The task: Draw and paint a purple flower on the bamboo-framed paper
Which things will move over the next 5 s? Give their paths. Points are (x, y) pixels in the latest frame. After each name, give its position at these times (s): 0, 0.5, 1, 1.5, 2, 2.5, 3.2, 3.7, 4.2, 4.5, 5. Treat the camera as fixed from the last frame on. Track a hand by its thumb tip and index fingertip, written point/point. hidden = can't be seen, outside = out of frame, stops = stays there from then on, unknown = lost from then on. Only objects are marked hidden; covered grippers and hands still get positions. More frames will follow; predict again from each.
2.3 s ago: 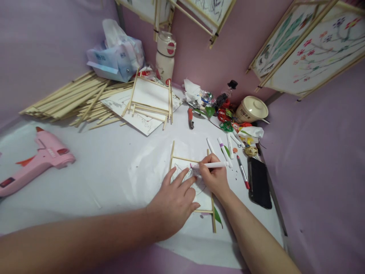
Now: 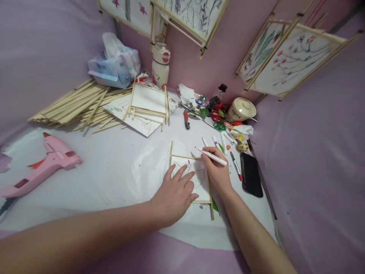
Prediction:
white marker with purple tip: (212, 157) (208, 166) (206, 166) (210, 165) (226, 164) (223, 166) stops
white marker with yellow tip: (224, 143) (224, 143) (224, 143) (224, 143) (224, 143) (224, 143) (228, 146) (227, 224) (273, 227) (254, 182) (208, 162)
left hand: (196, 193)/(191, 189) (197, 192)/(192, 188) (197, 193)/(192, 188) (197, 192)/(191, 188) (196, 191)/(190, 191) (195, 190)/(190, 190) (198, 197)/(194, 200) (202, 208)/(197, 204) (210, 226)/(196, 231) (209, 226)/(199, 220) (195, 194)/(190, 192)
right hand: (204, 154)/(204, 152) (201, 163)/(203, 166) (200, 164)/(201, 167) (203, 162)/(202, 164) (232, 164)/(221, 153) (229, 146)/(229, 150) (234, 150)/(234, 152) (239, 220)/(237, 222) (265, 200)/(260, 214) (241, 168)/(245, 169) (202, 160)/(204, 164)

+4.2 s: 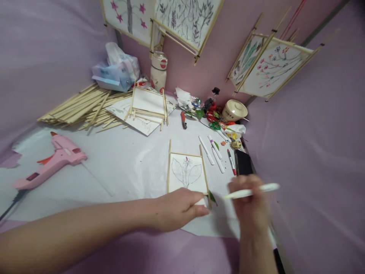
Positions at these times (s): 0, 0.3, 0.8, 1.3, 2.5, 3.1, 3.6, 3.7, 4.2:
white marker with yellow tip: (251, 192) (235, 158) (202, 152) stops
left hand: (206, 210)/(194, 216) (206, 212)/(197, 208) (193, 186)/(189, 185) stops
right hand: (251, 183)/(248, 196) (231, 157)/(235, 159) (198, 155)/(200, 158) (196, 157)/(197, 160) stops

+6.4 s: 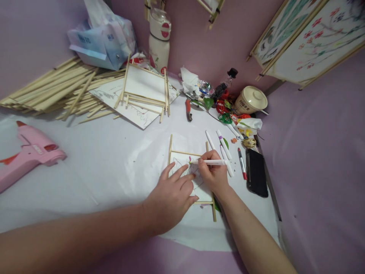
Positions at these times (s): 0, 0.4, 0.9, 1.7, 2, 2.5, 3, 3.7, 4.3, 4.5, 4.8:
white marker with yellow tip: (209, 162) (209, 162) (213, 162) (239, 185) (226, 184) (215, 182) (212, 190) (235, 160) stops
red and silver pen: (242, 164) (242, 164) (242, 164) (242, 164) (242, 164) (242, 164) (242, 164) (242, 164) (255, 153) (249, 160) (246, 158)
left hand: (196, 194)/(192, 193) (196, 194)/(191, 192) (197, 194)/(192, 193) (199, 190)/(194, 189) (200, 193)/(194, 190) (200, 196)/(194, 199) (198, 202)/(190, 206) (196, 194)/(194, 200) (200, 207)/(196, 207) (199, 206)/(198, 204) (196, 199)/(197, 199)
right hand: (200, 160)/(203, 164) (201, 160)/(203, 164) (205, 160)/(207, 164) (236, 185)/(235, 191) (218, 186)/(220, 191) (209, 188)/(211, 191) (204, 202)/(206, 204) (243, 152)/(246, 152) (252, 155)/(252, 150) (251, 153)/(248, 145) (234, 153)/(236, 150)

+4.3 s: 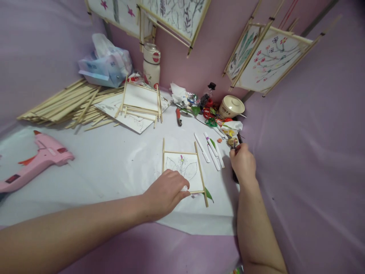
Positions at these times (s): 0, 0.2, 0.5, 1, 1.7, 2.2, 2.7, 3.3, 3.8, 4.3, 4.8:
red and silver pen: (234, 148) (225, 150) (219, 147) (198, 153) stops
right hand: (233, 150)/(234, 147) (228, 146)/(225, 140) (213, 146)/(215, 144) (190, 156)/(191, 158) (188, 157)/(188, 158) stops

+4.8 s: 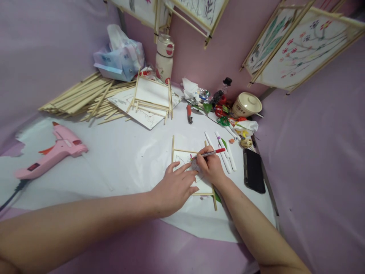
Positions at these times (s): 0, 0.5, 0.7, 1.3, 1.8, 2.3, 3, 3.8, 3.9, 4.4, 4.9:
white marker with purple tip: (226, 161) (226, 161) (226, 161) (226, 161) (226, 161) (226, 161) (226, 161) (221, 154) (224, 152) (217, 151) (213, 156)
red and silver pen: (209, 154) (207, 154) (208, 154) (210, 154) (222, 149) (225, 149) (239, 152) (241, 153) stops
left hand: (196, 186)/(195, 188) (197, 186)/(195, 188) (196, 186)/(195, 188) (196, 185)/(194, 187) (198, 192)/(196, 192) (204, 217)/(200, 210) (202, 202)/(200, 198) (202, 201)/(200, 198) (201, 200)/(200, 197) (198, 193)/(195, 193) (199, 193)/(196, 191)
right hand: (197, 155)/(198, 157) (196, 156)/(198, 158) (198, 155)/(198, 158) (200, 154)/(201, 157) (210, 147)/(212, 148) (215, 144)/(213, 147) (246, 149)/(237, 137) (228, 149)/(223, 143) (227, 149)/(227, 140) (210, 149)/(211, 152) (203, 152)/(207, 158)

